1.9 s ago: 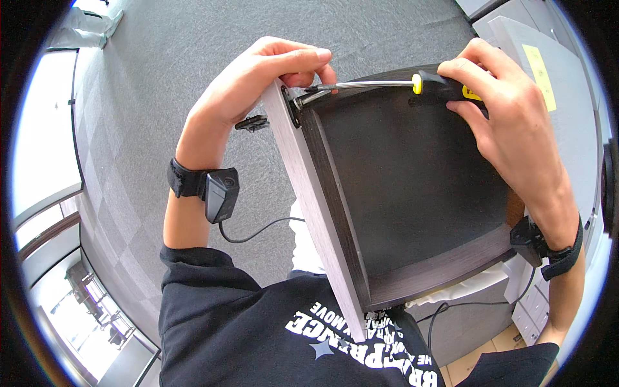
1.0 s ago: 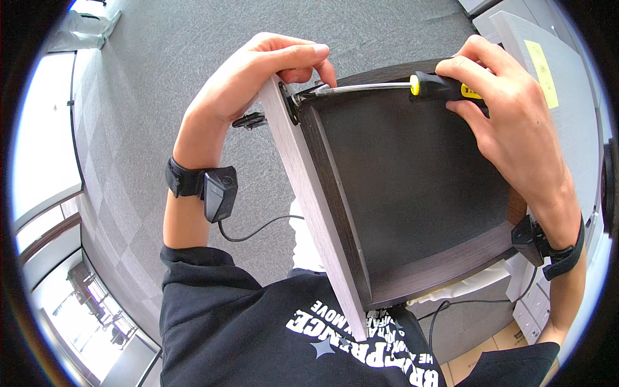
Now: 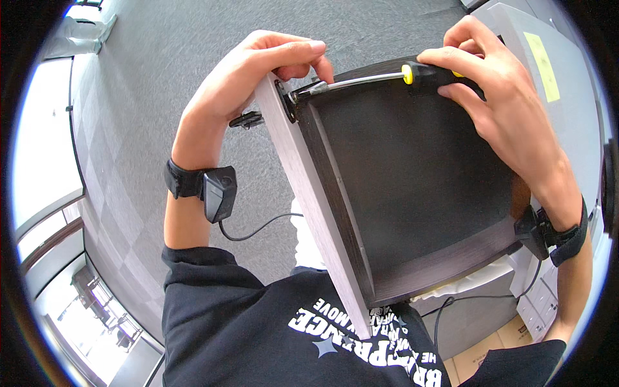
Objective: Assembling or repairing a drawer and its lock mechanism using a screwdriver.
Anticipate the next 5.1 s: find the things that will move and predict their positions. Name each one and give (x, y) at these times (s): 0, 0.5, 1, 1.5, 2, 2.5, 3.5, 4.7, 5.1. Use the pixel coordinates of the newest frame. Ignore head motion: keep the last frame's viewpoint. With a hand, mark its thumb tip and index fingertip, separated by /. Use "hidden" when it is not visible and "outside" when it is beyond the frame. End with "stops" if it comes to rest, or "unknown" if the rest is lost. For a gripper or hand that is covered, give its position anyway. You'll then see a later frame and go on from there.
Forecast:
black and yellow screwdriver: (408, 74) (409, 71) (403, 61) (398, 58) (398, 62) (397, 58) (400, 69) (402, 61) (398, 62)
left hand: (321, 53)/(321, 82) (324, 53)/(326, 83) (326, 55)/(328, 85) (322, 56)/(325, 83) (312, 48)/(321, 83) (308, 46)/(319, 81) (319, 54)/(324, 88) (323, 50)/(327, 83) (325, 57)/(321, 85)
right hand: (453, 86)/(432, 60) (452, 77)/(442, 51) (455, 72)/(447, 43) (456, 62)/(446, 28) (460, 60)/(440, 32) (457, 63)/(452, 40) (467, 71)/(452, 44) (466, 34)/(458, 47) (463, 42)/(461, 53)

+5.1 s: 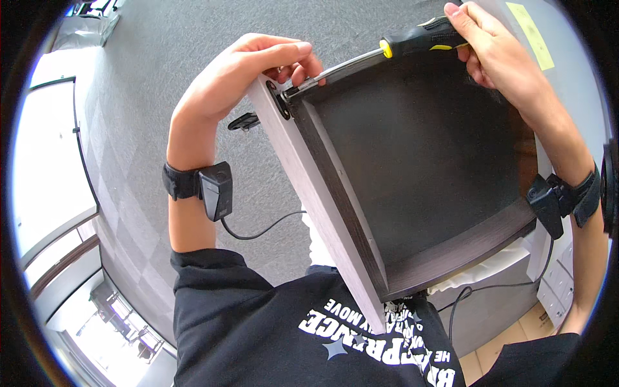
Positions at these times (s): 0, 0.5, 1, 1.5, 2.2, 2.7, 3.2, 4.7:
black and yellow screwdriver: (386, 48) (384, 49) (396, 57) (387, 54) (375, 54) (410, 56) (403, 62) (402, 83)
left hand: (308, 51)/(311, 80) (303, 50)/(310, 77) (307, 46)/(316, 76) (299, 45)/(309, 75) (285, 45)/(293, 78) (309, 33)/(316, 68) (300, 48)/(306, 84) (310, 161)/(224, 104)
right hand: (447, 18)/(449, 31) (456, 25)/(444, 26) (464, 35)/(445, 28) (465, 17)/(451, 32) (453, 14)/(460, 25) (468, 24)/(478, 57) (479, 27)/(479, 63) (450, 85)/(444, 51)

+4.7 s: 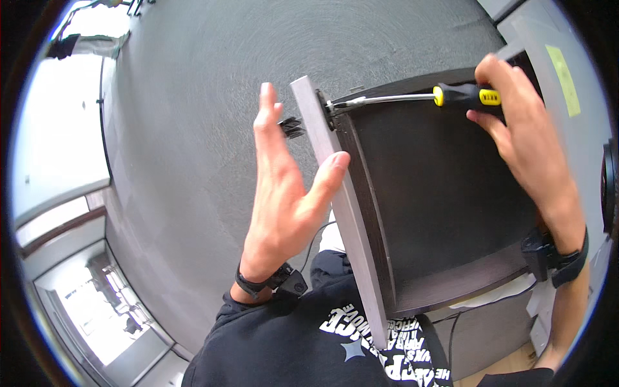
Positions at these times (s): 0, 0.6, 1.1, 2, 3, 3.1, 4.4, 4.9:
black and yellow screwdriver: (439, 96) (446, 68) (443, 71) (441, 72) (435, 56) (435, 56) (437, 19) (434, 24)
left hand: (345, 157)/(265, 88) (352, 157)/(317, 96) (347, 162)/(321, 109) (343, 162)/(303, 103) (341, 162)/(300, 102) (342, 161)/(300, 101) (337, 93)/(324, 86) (329, 88)/(318, 85)
right hand: (484, 104)/(482, 70) (466, 76)/(471, 54) (466, 77)/(456, 51) (459, 70)/(449, 40) (456, 60)/(444, 41) (457, 60)/(444, 41) (465, 36)/(450, 21) (462, 38)/(450, 25)

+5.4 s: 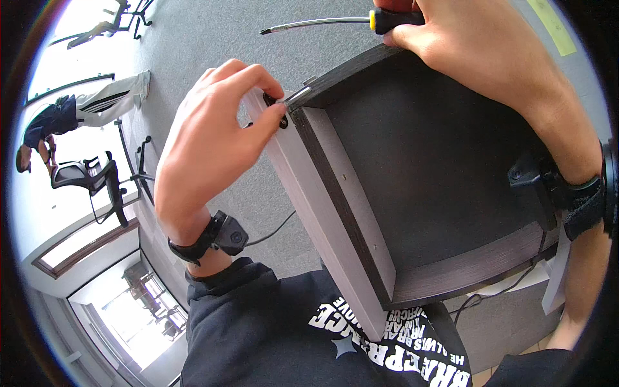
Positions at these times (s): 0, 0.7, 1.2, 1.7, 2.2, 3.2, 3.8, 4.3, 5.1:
black and yellow screwdriver: (373, 20) outside outside outside outside (373, 29) (371, 29) (375, 34) (398, 31)
bunch of black-headed keys: (303, 156) (303, 156) (303, 156) (303, 156) (303, 156) (303, 156) (303, 156) (303, 156) (282, 149)
left hand: (263, 106)/(270, 86) (251, 47)/(239, 40) (247, 25)/(240, 24) (244, 12)/(241, 12) (236, 26)/(225, 28) (290, 105)/(281, 98) (294, 100)/(275, 99) (312, 96)/(313, 94) (267, 128)/(272, 110)
right hand: (418, 20)/(407, 21) outside outside outside outside (410, 38)/(406, 23) (406, 28)/(411, 24) (403, 52)/(403, 32) (413, 40)/(414, 29)

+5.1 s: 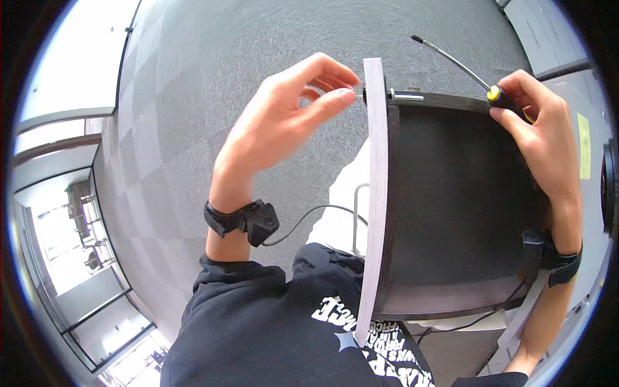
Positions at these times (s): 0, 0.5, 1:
left hand: (349, 99)/(352, 84) (344, 83)/(340, 126) (350, 102)/(340, 111)

